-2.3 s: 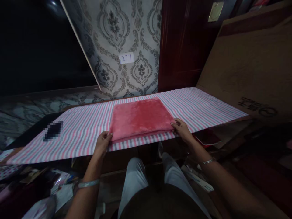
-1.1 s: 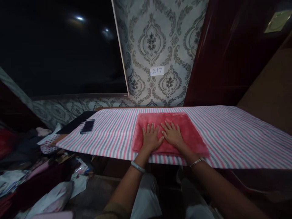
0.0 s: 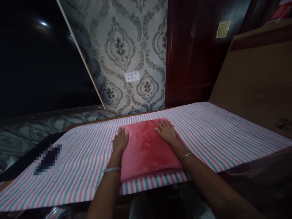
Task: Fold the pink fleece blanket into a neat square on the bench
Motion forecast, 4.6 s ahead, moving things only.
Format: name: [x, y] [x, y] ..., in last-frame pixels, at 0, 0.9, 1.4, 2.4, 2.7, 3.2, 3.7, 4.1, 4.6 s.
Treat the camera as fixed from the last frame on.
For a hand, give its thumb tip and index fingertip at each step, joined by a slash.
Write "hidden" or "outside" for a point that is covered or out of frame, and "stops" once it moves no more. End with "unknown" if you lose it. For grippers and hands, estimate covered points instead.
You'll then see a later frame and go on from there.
left hand: [127, 133]/[124, 129] [150, 148]/[144, 136] unknown
right hand: [156, 128]/[156, 123] [159, 127]/[155, 122] [156, 137]/[153, 134] [166, 149]/[167, 137] [168, 149]/[168, 138] [170, 145]/[169, 143] [205, 144]/[205, 138] [170, 155]/[169, 143] [166, 163]/[162, 148]

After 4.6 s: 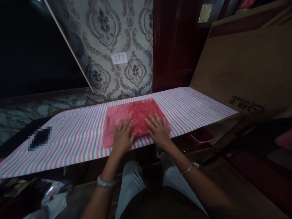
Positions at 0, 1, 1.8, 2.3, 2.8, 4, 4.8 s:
left hand: [134, 133]/[132, 122] [123, 133]/[118, 124] [134, 156]/[138, 145] [133, 157]/[136, 152] [134, 157]/[136, 149] [123, 146]/[123, 141] [109, 130]/[103, 125]
right hand: [148, 130]/[145, 120] [148, 124]/[147, 115] [149, 126]/[148, 119] unknown

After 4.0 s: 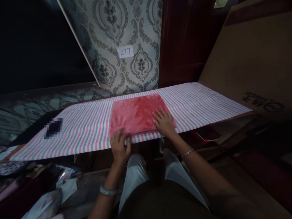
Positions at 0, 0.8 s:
left hand: [128, 138]/[128, 133] [115, 122]/[109, 118]
right hand: [154, 120]/[152, 113] [166, 114]/[167, 108]

